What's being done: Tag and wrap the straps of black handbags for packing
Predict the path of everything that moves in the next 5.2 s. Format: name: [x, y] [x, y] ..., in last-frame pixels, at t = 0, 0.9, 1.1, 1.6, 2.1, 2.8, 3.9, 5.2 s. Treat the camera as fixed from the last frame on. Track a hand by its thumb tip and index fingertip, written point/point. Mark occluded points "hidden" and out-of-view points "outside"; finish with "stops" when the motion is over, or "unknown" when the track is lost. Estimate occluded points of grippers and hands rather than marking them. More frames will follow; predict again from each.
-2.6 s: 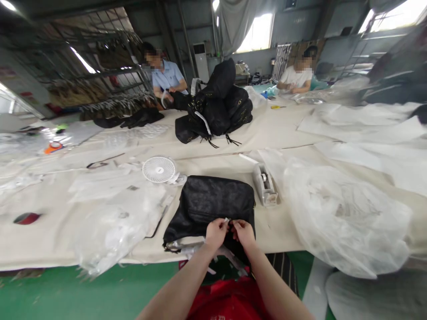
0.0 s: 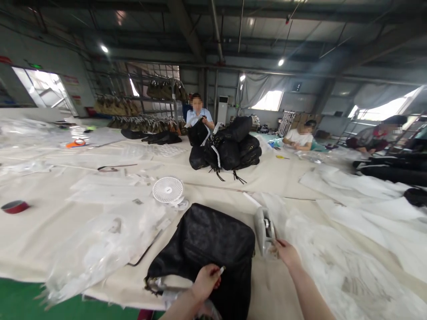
strip of clear tape: hidden hidden [265, 267] [223, 272] hidden hidden hidden hidden
left hand: [226, 269]/[220, 278] [224, 270]/[222, 274] [220, 273]/[222, 275] [217, 275]/[220, 263] [221, 273]/[223, 275] [218, 278]/[221, 279] [218, 272]/[219, 278] [216, 286]/[220, 274]

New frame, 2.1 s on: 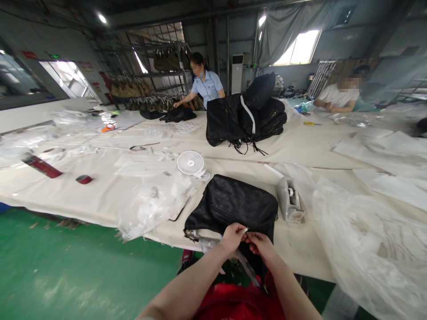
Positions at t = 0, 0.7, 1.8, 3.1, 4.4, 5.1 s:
left hand: [245, 230]/[247, 232] [242, 233]/[245, 235] [242, 229]/[243, 233] [241, 239]/[243, 231] [211, 237]/[215, 225] [219, 255]/[222, 248]

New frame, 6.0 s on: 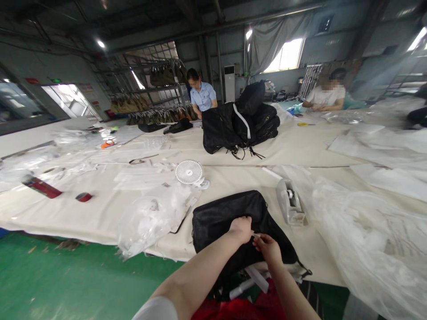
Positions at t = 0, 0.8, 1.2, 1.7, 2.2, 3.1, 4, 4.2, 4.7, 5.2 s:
small white wrapping paper piece: [256, 236] [254, 229] [253, 229] hidden hidden hidden hidden hidden [249, 229] [248, 229]
left hand: [253, 232]/[250, 225] [254, 231]/[252, 230] [251, 228]/[249, 226] [250, 227]/[251, 221] [248, 235]/[248, 221] [244, 243]/[242, 216] [238, 250]/[232, 220] unknown
right hand: [254, 235]/[255, 237] [256, 230]/[256, 234] [259, 233]/[254, 231] [257, 231]/[254, 232] [257, 233]/[255, 233] [252, 233]/[252, 233] [257, 227]/[257, 228] [260, 227]/[258, 227] [249, 233]/[250, 234] [248, 230]/[249, 232]

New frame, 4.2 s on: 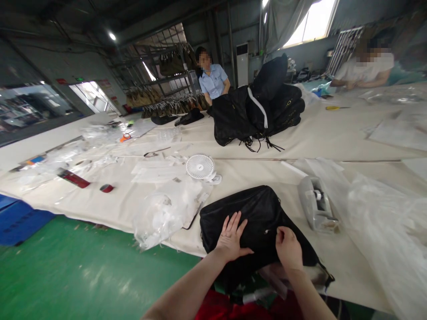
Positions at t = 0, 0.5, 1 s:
right hand: [279, 231]/[277, 230] [266, 237]/[267, 237] [265, 232]/[266, 234]

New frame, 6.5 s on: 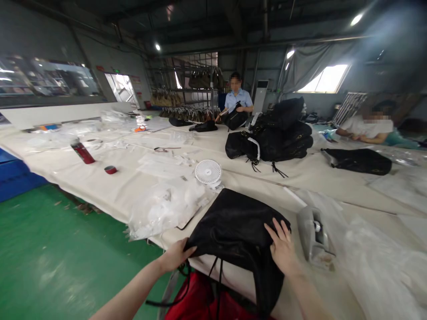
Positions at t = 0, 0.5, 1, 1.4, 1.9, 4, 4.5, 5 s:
black leather handbag: [240, 234] [238, 237] [235, 226] stops
translucent plastic bag of paper pieces: [386, 271] [386, 271] [386, 271] outside outside hidden hidden [405, 304]
left hand: [197, 249]/[193, 251] [244, 245]/[251, 226] [243, 230]/[239, 210] [243, 236]/[241, 214] [242, 234]/[240, 214] stops
right hand: [276, 243]/[266, 226] [250, 272]/[248, 244] [387, 305]/[385, 287] [346, 280]/[343, 266] [397, 280]/[390, 272] unknown

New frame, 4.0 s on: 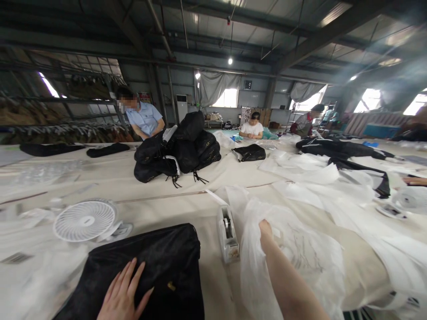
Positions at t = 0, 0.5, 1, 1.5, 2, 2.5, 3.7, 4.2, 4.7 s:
black leather handbag: [139, 277] [139, 277] [139, 277] [139, 277] [139, 277] [139, 277] [145, 297] [148, 298] [146, 303]
small white wrapping paper piece: hidden hidden hidden hidden [267, 244] outside outside outside [168, 319]
left hand: [148, 289]/[142, 263] [148, 288]/[143, 263] [149, 288]/[143, 263] [150, 288]/[143, 263] [149, 295]/[146, 270] outside outside outside [168, 312]/[173, 317]

